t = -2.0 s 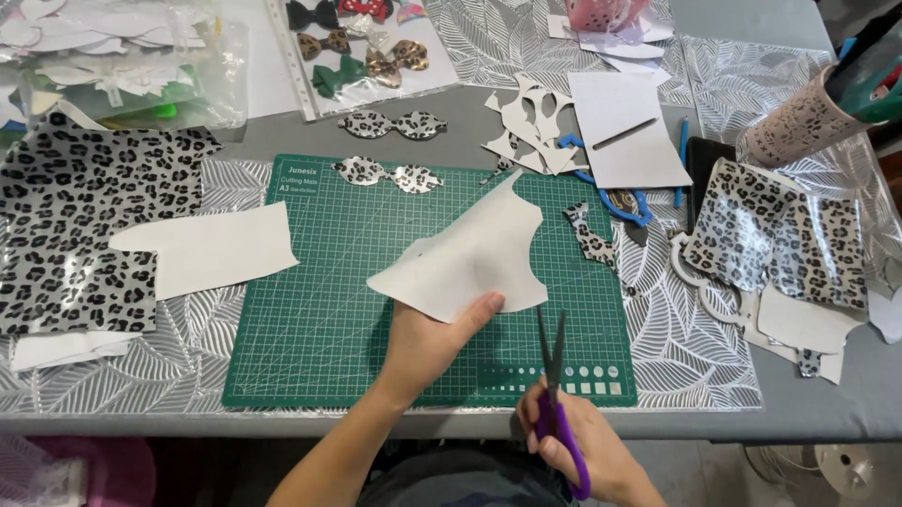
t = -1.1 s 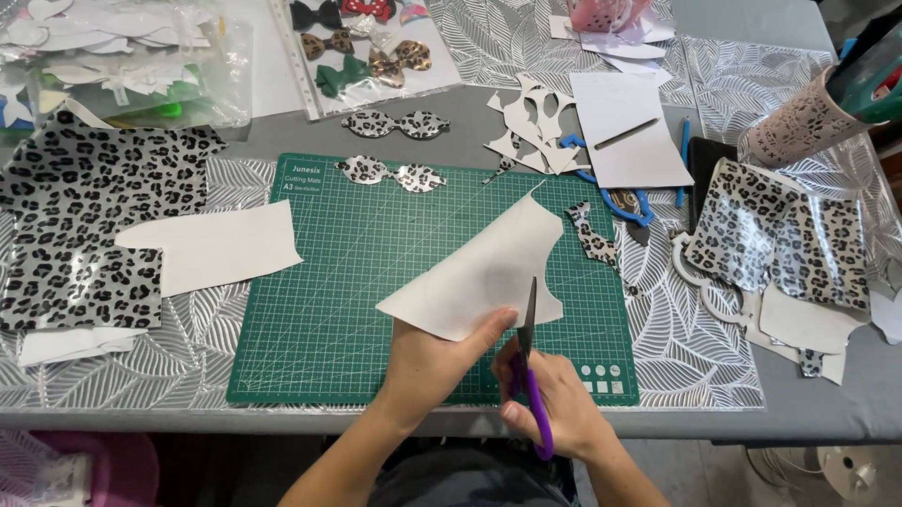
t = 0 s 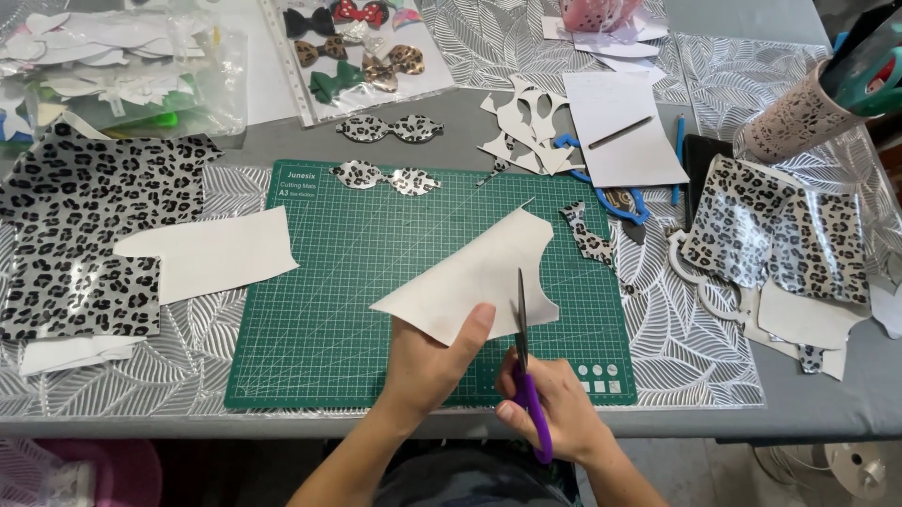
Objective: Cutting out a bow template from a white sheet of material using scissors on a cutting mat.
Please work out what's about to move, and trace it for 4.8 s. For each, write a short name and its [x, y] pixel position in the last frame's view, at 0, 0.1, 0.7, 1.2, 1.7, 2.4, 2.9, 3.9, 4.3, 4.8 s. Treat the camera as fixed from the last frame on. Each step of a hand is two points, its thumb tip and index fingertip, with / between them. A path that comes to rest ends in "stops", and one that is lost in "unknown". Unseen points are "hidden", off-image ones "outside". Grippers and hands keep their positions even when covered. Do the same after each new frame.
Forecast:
white sheet of material with traced bow outline: [476, 282] [477, 277] [455, 274] [449, 279] [448, 275] [446, 279] [446, 269] [443, 272] [428, 267] [419, 265]
purple-handled scissors: [524, 372] [524, 369] [528, 365] [528, 367] [526, 368] [528, 368] [529, 366] [528, 370] [521, 383] [513, 387]
left hand: [492, 308]/[480, 273] [493, 303]/[481, 270] [506, 323]/[504, 385] [505, 328]/[499, 384] [504, 327]/[497, 401] [499, 328]/[505, 350] [507, 325]/[497, 358] [494, 324]/[472, 293] [481, 317]/[449, 281] [477, 317]/[443, 276]
right hand: [496, 401]/[513, 397] [498, 401]/[512, 397] [503, 406]/[495, 400] [502, 406]/[492, 401] [501, 409]/[495, 398] [501, 408]/[498, 403] [503, 403]/[502, 396] [508, 409]/[510, 402] [505, 427]/[503, 411] [497, 435]/[500, 417]

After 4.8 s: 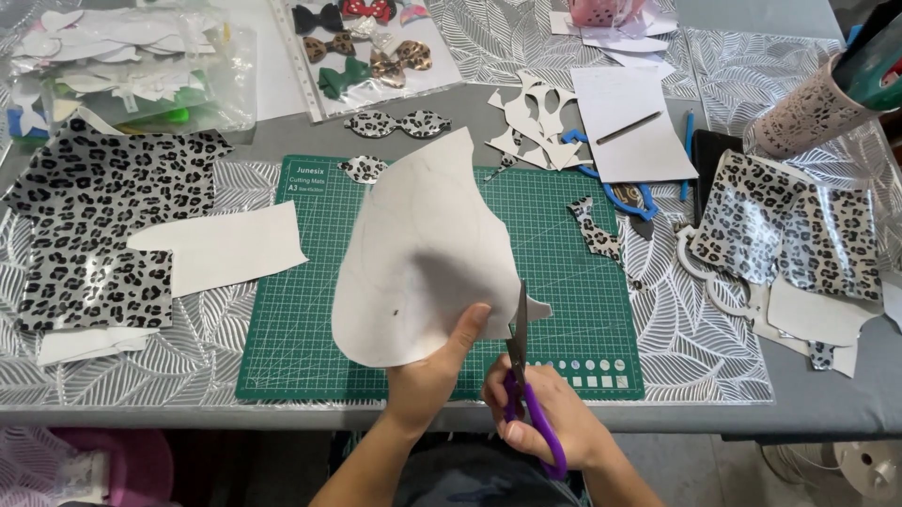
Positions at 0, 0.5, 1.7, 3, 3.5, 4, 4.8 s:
white sheet of material with traced bow outline: [426, 259] [449, 269] [455, 268] [462, 282] [477, 290] stops
purple-handled scissors: [519, 380] [532, 362] [539, 367] [541, 371] [544, 375] [546, 375] [551, 379]
left hand: [483, 311]/[449, 270] [501, 320]/[492, 338] [497, 325]/[474, 284] [487, 343]/[459, 294] [490, 352]/[467, 291] [485, 356]/[465, 270] [490, 357]/[472, 268]
right hand: [503, 427]/[505, 410] [509, 403]/[503, 389] [519, 411]/[519, 405] [523, 416]/[529, 411] [534, 425]/[536, 410] [536, 428]/[548, 416] [536, 429]/[559, 418]

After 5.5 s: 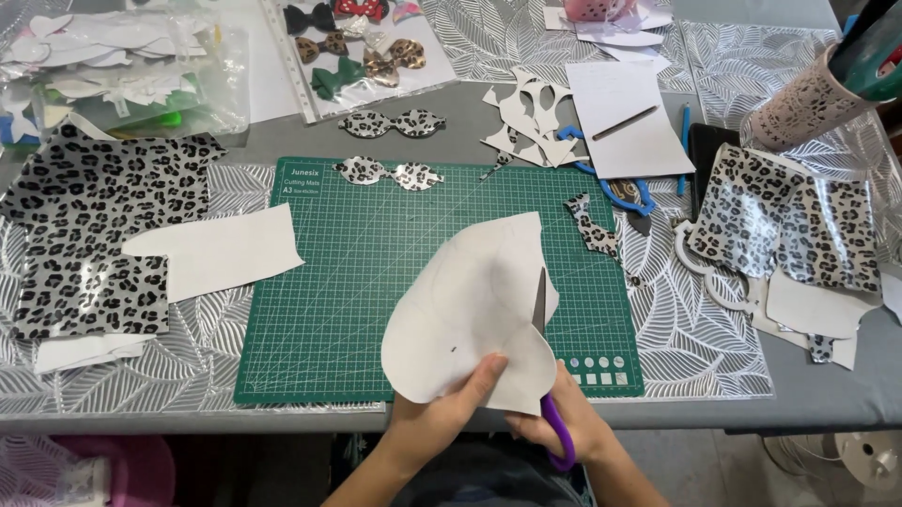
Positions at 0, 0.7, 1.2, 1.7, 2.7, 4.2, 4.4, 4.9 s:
white sheet of material with traced bow outline: [475, 317] [478, 316] [487, 314] [509, 333] [504, 344] [476, 361] [474, 369] [463, 371]
purple-handled scissors: [547, 383] [545, 380] [551, 377] [569, 401] [551, 312] [551, 352] [552, 357] [549, 360]
left hand: [499, 360]/[481, 315] [502, 361]/[483, 315] [468, 403]/[457, 375] [504, 313]/[499, 280] [496, 303]/[475, 318] [488, 300]/[448, 332] [492, 307]/[458, 338] [492, 314]/[431, 338]
right hand: [505, 415]/[510, 421] [512, 417]/[513, 423] [516, 409]/[524, 419] [544, 439]/[548, 450] [589, 477]/[584, 468] [535, 407]/[561, 396] [536, 405]/[553, 398] [531, 407]/[552, 401]

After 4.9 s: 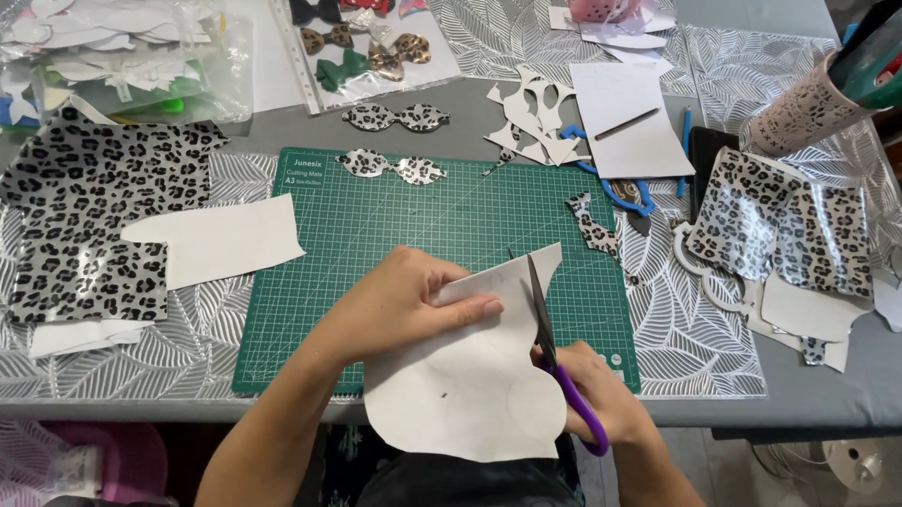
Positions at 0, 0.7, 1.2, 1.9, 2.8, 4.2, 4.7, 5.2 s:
white sheet of material with traced bow outline: [469, 366] [450, 368] [441, 373] [442, 381] [444, 386] [475, 385] [455, 361] [417, 332]
purple-handled scissors: [552, 358] [554, 367] [563, 378] [567, 375] [577, 379] [558, 362] [552, 358] [581, 347]
left hand: [499, 310]/[437, 333] [509, 323]/[455, 339] [509, 332]/[438, 325] [516, 345]/[462, 346] [515, 350]/[456, 340] [520, 318]/[525, 331] [506, 312]/[513, 268] [485, 331]/[540, 207]
right hand: [534, 404]/[554, 399] [535, 412]/[556, 404] [541, 417]/[563, 415] [552, 420]/[571, 410] [561, 418]/[580, 412] [518, 395]/[536, 398] [531, 397]/[551, 393] [577, 397]/[597, 383]

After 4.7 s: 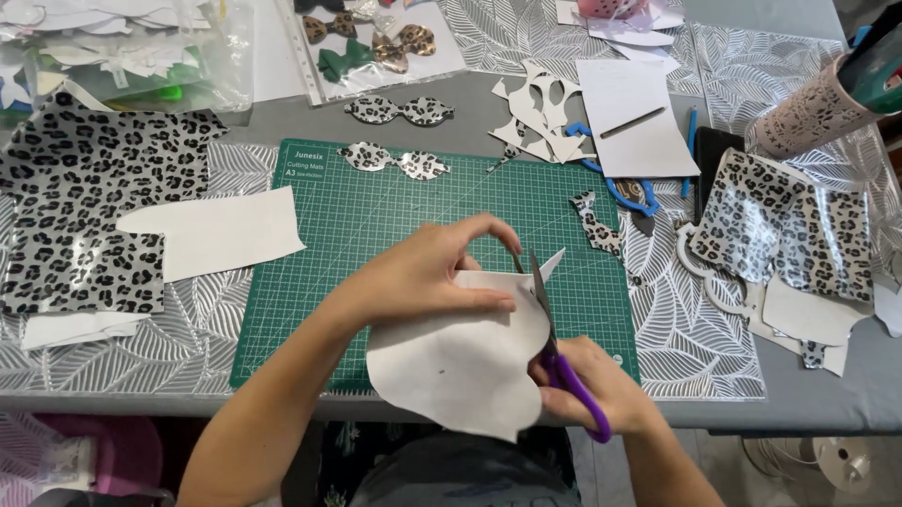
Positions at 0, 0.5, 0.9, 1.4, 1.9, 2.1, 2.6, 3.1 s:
white sheet of material with traced bow outline: [459, 355] [421, 325] [417, 319] [418, 328] [421, 330] [427, 330] [535, 225] [506, 276]
purple-handled scissors: [555, 353] [585, 343] [591, 343] [583, 339] [584, 340] [587, 344] [571, 335] [551, 338]
left hand: [513, 306]/[519, 263] [491, 325]/[548, 201] [486, 327]/[549, 198] [489, 337]/[562, 207] [491, 339]/[571, 211] [496, 332]/[578, 220] unknown
right hand: [534, 392]/[554, 389] [581, 393]/[601, 379] [587, 393]/[613, 376] [579, 395]/[604, 373] [579, 391]/[610, 377] [582, 395]/[609, 385] [547, 379]/[567, 383] [513, 373]/[533, 382]

